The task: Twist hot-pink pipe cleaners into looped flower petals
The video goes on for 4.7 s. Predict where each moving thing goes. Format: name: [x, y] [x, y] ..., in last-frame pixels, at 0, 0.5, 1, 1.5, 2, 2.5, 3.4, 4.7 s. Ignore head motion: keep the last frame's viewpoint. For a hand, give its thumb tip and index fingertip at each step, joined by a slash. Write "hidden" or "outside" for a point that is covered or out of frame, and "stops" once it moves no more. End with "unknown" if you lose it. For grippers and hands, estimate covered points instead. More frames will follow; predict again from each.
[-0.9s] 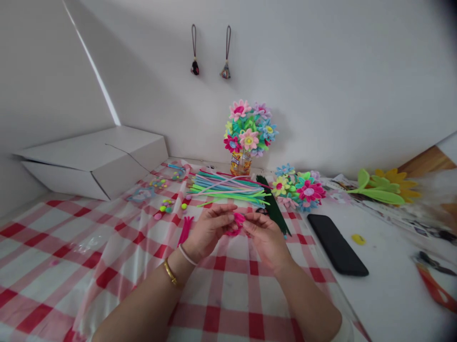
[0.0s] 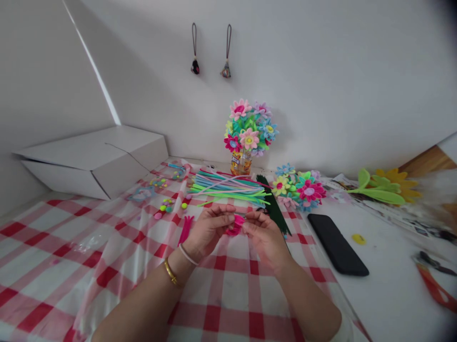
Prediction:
hot-pink looped pipe cleaner petal: [239, 220] [237, 222] [237, 222] [235, 222] [233, 219] [223, 223] [222, 224] hidden
straight hot-pink pipe cleaner: hidden hidden hidden hidden hidden hidden [202, 233] [237, 247]
left hand: [235, 217]/[235, 209] [234, 219]/[234, 210] [236, 216]/[237, 218] [236, 214]/[235, 220] [231, 211]/[230, 217] [220, 213]/[221, 221] [209, 219]/[207, 223] [242, 241]/[239, 241]
right hand: [245, 224]/[249, 217] [244, 225]/[249, 219] [244, 225]/[249, 217] [242, 227]/[247, 217] [245, 220]/[251, 214] [248, 218]/[251, 215] [247, 219]/[248, 219] [256, 212]/[258, 219]

